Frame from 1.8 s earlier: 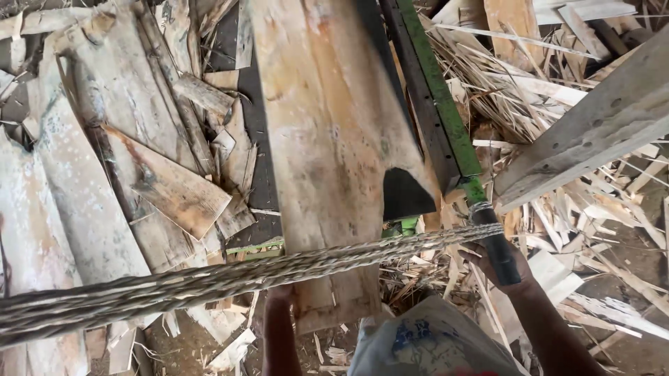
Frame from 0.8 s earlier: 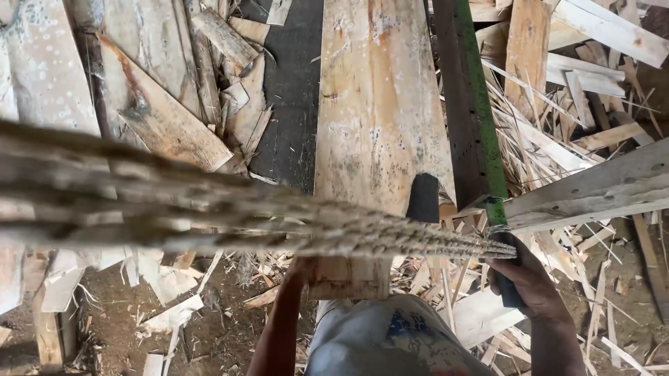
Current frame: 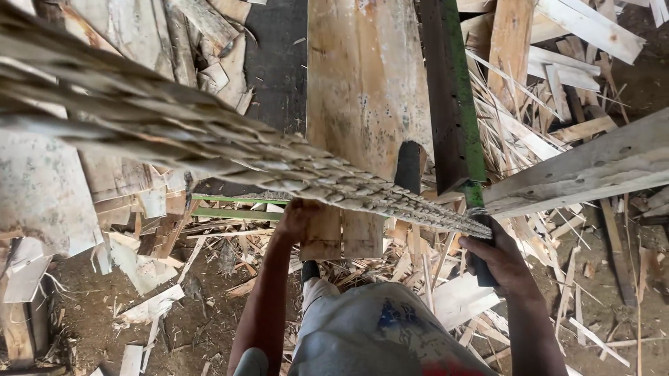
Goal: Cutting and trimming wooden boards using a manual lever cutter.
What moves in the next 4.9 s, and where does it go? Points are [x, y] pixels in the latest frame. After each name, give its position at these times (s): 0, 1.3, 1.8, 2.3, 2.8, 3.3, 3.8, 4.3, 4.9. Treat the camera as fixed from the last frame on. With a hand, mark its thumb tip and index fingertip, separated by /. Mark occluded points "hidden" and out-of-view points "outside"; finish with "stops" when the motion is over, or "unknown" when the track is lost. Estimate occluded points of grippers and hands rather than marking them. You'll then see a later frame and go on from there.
green cutter lever with black handle: [460, 115] [455, 132] [485, 104] [466, 114] [509, 123] [459, 172] stops
long notched veneer sheet with split end: [361, 104] [358, 108] [363, 104] [353, 93] [345, 106] [313, 114] [89, 170] outside outside
left hand: [308, 211]/[311, 195] [318, 200]/[317, 187] [314, 200]/[312, 192] [313, 199]/[313, 187] [283, 227]/[291, 215] [270, 218]/[268, 202] [119, 300]/[115, 284] outside outside
right hand: [462, 240]/[465, 222] [452, 247]/[455, 231] [463, 248]/[469, 233] [429, 252]/[437, 244] [466, 249]/[462, 240] [323, 281]/[319, 259] [228, 300]/[228, 276] [36, 292]/[27, 269] outside

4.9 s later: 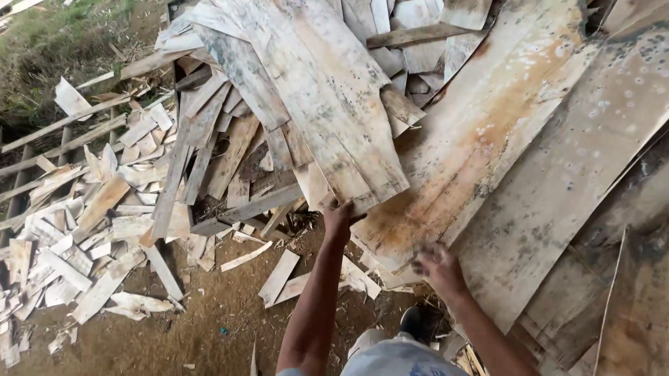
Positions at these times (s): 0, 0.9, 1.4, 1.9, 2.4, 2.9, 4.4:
long notched veneer sheet with split end: [319, 94] [332, 111] [332, 111] [332, 111] hidden hidden hidden
small tapered orange-brown veneer piece: [640, 319] [640, 319] [640, 319] outside outside outside outside
left hand: [350, 202]/[346, 195] [482, 345]/[500, 334] [494, 360]/[503, 356] outside outside outside outside
right hand: [423, 256]/[420, 247] [462, 366]/[464, 357] outside outside outside outside outside

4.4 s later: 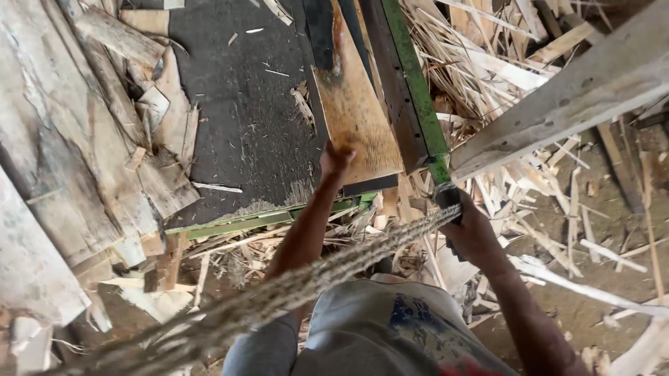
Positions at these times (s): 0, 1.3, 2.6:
green cutter lever with black handle: [416, 94] [409, 111] [426, 98]
small tapered orange-brown veneer piece: [353, 115] [349, 115] [336, 118]
left hand: [353, 151]/[338, 146] [346, 150]/[338, 144] [289, 133]/[277, 131]
right hand: [441, 223]/[443, 195] [429, 232]/[436, 219] [460, 218]/[462, 195]

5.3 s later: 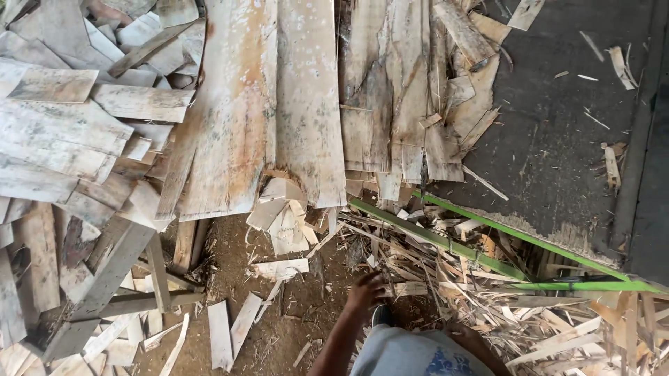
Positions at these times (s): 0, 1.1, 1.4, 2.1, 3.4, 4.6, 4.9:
wide white-spotted veneer sheet with orange streak: [267, 94] [267, 115] [263, 119] [286, 120] [568, 214] outside outside
left hand: [379, 281]/[381, 272] [238, 233]/[244, 232] [237, 223]/[242, 219] [293, 239]/[303, 236] [401, 267]/[396, 271] [514, 315]/[499, 288] [531, 313]/[523, 294]

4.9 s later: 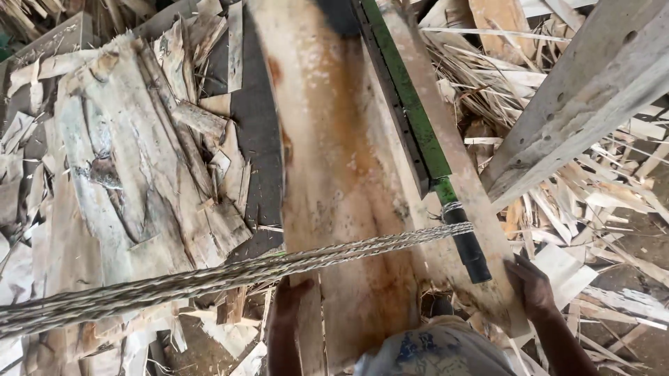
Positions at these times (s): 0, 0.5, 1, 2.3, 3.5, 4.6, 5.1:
green cutter lever with black handle: [413, 115] [406, 128] [374, 132] [356, 144] [398, 137] [379, 136] [379, 136]
wide white-spotted veneer sheet with orange streak: [350, 178] [340, 169] [326, 171] [326, 174] [328, 177] [301, 179] [283, 190]
narrow white-spotted veneer strip: hidden hidden hidden hidden hidden [442, 236] [466, 175]
left hand: [307, 286]/[304, 272] [316, 261]/[311, 250] [312, 250]/[308, 241] [312, 243]/[308, 233] [306, 246]/[301, 236] [274, 237]/[268, 233] [261, 275]/[246, 270]
right hand: [509, 262]/[505, 254] [471, 236]/[461, 222] [432, 263]/[444, 208] [433, 249]/[441, 199] [470, 245]/[461, 212] [469, 272]/[471, 257] [489, 256]/[493, 247]

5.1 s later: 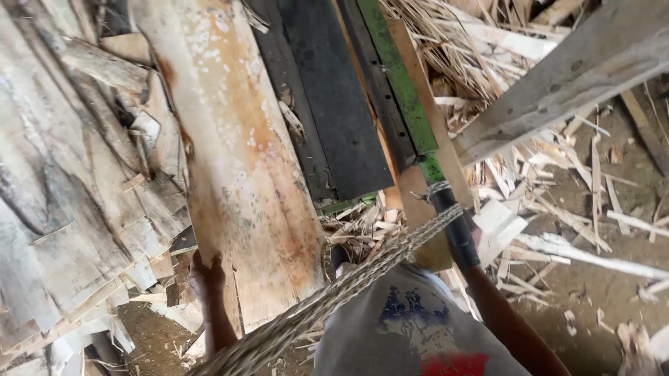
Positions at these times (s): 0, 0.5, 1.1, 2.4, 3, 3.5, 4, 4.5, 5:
green cutter lever with black handle: [406, 99] [406, 99] [406, 99] [406, 99] [406, 99] [406, 99] [406, 99] [352, 99] [306, 107]
wide white-spotted veneer sheet with orange streak: [240, 157] [209, 178] stops
narrow white-spotted veneer strip: [434, 141] [455, 112] [409, 93] [288, 119] [284, 125] [310, 108] [319, 111] [317, 111] [308, 100]
left hand: [219, 252]/[201, 248] [315, 233]/[298, 221] [422, 87]/[421, 87] [291, 184]/[292, 176] [291, 181]/[287, 166] [339, 184]/[303, 166] [336, 224]/[323, 199] [336, 220]/[325, 198] [326, 189]/[319, 171]
right hand: [451, 220]/[455, 212] [512, 201]/[516, 197] [474, 216]/[471, 194] [480, 229]/[466, 216] [381, 272]/[376, 240] [389, 276]/[392, 273] [388, 277]/[389, 274] [436, 240]/[436, 238] [424, 226]/[427, 199]

